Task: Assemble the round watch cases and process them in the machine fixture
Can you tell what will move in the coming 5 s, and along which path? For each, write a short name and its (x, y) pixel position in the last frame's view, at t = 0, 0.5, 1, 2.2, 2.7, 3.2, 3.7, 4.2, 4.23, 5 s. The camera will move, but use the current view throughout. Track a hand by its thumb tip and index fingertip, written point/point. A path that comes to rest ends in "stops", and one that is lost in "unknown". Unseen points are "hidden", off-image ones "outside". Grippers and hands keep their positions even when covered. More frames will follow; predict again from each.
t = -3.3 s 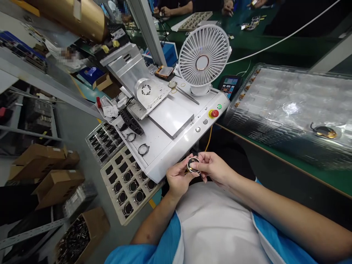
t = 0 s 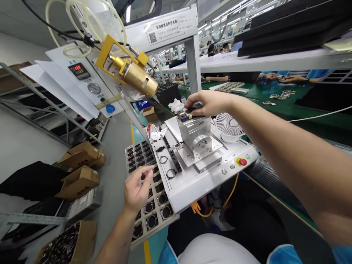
round metal watch case: (190, 112) (235, 120) (257, 169) hidden (231, 206) (227, 207) (226, 212) (236, 225) (233, 225) (220, 215)
round metal watch case: (147, 172) (169, 139) (190, 108) (191, 110) (191, 110) (191, 110) hidden hidden hidden hidden
round black watch display with flex cable: outside outside outside outside outside outside outside (263, 208) (258, 208) (222, 195)
left hand: (152, 172)/(154, 167) (203, 104)/(199, 105) (194, 114)/(195, 115) (197, 150)/(192, 131) (226, 213)/(225, 198) (231, 213)/(228, 198) (230, 218)/(227, 204) (231, 228)/(243, 209) (229, 226)/(242, 208) (221, 225)/(219, 189)
right hand: (192, 115)/(185, 110) (229, 127)/(230, 117) (259, 170)/(260, 166) (239, 175)/(244, 157) (232, 213)/(231, 185) (316, 200)/(316, 195) outside (267, 211)/(269, 220) (259, 209)/(261, 217) (229, 193)/(224, 195)

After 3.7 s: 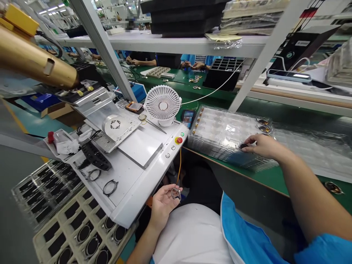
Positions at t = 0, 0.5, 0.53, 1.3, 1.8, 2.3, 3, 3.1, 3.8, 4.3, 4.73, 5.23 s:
round metal watch case: (175, 194) (182, 205) (180, 206) (170, 204) (161, 206) (181, 203) (179, 208) (171, 202) (166, 198) (165, 198) (166, 198) (151, 193)
round black watch display with flex cable: (244, 146) (192, 183) (190, 185) (161, 189) (152, 186) (164, 177) (169, 180) (169, 181) (162, 198) (163, 197) (163, 197) (145, 198)
left hand: (179, 199)/(175, 187) (177, 215)/(185, 185) (175, 215)/(184, 185) (170, 216)/(165, 179) (162, 217)/(156, 182) (187, 214)/(175, 183) (185, 221)/(171, 189) (178, 214)/(164, 189) (170, 210)/(158, 191) (170, 209)/(159, 191) (172, 208)/(159, 192) (156, 200)/(148, 186)
right hand: (241, 148)/(245, 145) (197, 180)/(200, 185) (192, 182)/(195, 187) (172, 179)/(169, 184) (158, 143)/(164, 141) (166, 179)/(166, 179) (169, 179)/(173, 180) (169, 181)/(175, 181) (162, 201)/(171, 190) (160, 200)/(170, 188) (159, 201)/(173, 196) (156, 152)/(164, 151)

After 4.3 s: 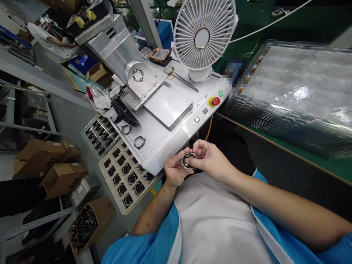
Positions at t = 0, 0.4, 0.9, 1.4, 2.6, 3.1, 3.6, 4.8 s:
round metal watch case: (189, 161) (190, 160) (174, 154) (180, 153) hidden hidden hidden hidden
round metal watch case: hidden hidden hidden hidden (113, 18) (113, 18) (113, 18) (207, 55)
round metal watch case: (141, 167) (141, 167) (141, 167) (141, 167) (141, 167) (141, 169) (136, 174) (113, 25)
round black watch display with flex cable: (190, 161) (190, 160) (175, 154) (180, 153) hidden hidden hidden hidden
left hand: (193, 171)/(183, 153) (196, 171)/(183, 154) (179, 161)/(172, 146) (189, 160)/(173, 143) (166, 172)/(164, 169) (144, 175)/(147, 175) (137, 173)/(137, 177) (112, 20)/(114, 37)
right hand: (184, 162)/(195, 152) (183, 162)/(198, 160) (182, 111)/(192, 111) (178, 153)/(190, 151) unknown

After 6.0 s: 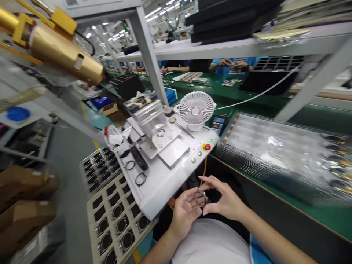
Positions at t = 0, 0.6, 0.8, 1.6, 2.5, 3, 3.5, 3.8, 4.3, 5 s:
round metal watch case: (202, 198) (200, 203) (202, 208) (214, 221) (190, 210) (202, 212) (204, 214) (203, 212) (192, 202) (194, 205)
round black watch display with flex cable: (335, 139) (337, 134) (318, 143) (201, 198) (191, 196) (195, 184) (199, 187) (203, 187) (194, 203) (197, 203)
left hand: (199, 209)/(196, 189) (201, 207)/(199, 194) (208, 217)/(203, 200) (218, 250)/(212, 195) (190, 217)/(189, 187) (206, 221)/(194, 189) (212, 229)/(201, 195) (207, 223)/(207, 198) (194, 213)/(189, 191) (196, 217)/(188, 195)
right hand: (203, 215)/(198, 178) (330, 134)/(323, 138) unknown

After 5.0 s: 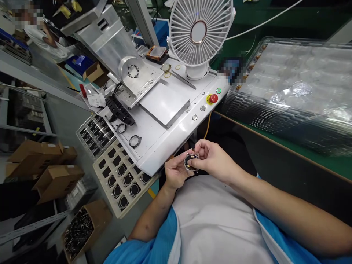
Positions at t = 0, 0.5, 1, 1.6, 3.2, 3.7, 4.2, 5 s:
round metal watch case: (191, 162) (191, 161) (178, 154) (182, 153) hidden hidden hidden hidden
round metal watch case: hidden hidden hidden hidden (99, 4) (99, 4) (99, 4) outside
round metal watch case: (145, 177) (145, 177) (145, 177) (145, 177) (145, 177) (145, 180) (122, 177) (99, 97)
round black watch display with flex cable: (192, 161) (191, 161) (178, 153) (182, 153) hidden hidden hidden hidden
left hand: (193, 173)/(185, 154) (195, 171)/(184, 154) (180, 160)/(175, 146) (191, 159)/(175, 141) (182, 197)/(180, 196) (150, 187)/(148, 188) (125, 180)/(125, 187) outside/(90, 9)
right hand: (188, 164)/(196, 153) (184, 162)/(198, 162) (180, 102)/(192, 107) (182, 152)/(192, 155) unknown

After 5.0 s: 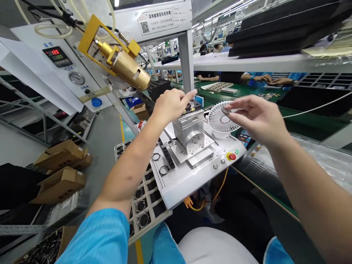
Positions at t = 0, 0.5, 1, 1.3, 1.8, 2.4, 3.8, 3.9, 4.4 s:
round metal watch case: (227, 109) (248, 159) (237, 175) (231, 185) (219, 203) (220, 210) (215, 212) (215, 212) (205, 206)
round metal watch case: (176, 140) (189, 105) (194, 105) (194, 105) (194, 105) (194, 105) hidden hidden hidden
round black watch display with flex cable: hidden hidden hidden hidden outside outside (224, 193) (222, 192) (214, 189)
left hand: (198, 94)/(185, 108) (191, 113)/(187, 111) (192, 130)/(187, 108) (208, 198)/(204, 178) (218, 210)/(218, 194) (222, 214)/(220, 201) (214, 219)/(219, 198) (213, 218)/(219, 197) (204, 211)/(207, 190)
right hand: (226, 117)/(228, 108) (248, 162)/(249, 159) (232, 167)/(236, 150) (228, 169)/(235, 151) (218, 218)/(220, 189) outside (226, 198)/(223, 203) (224, 197)/(222, 203) (209, 146)/(214, 146)

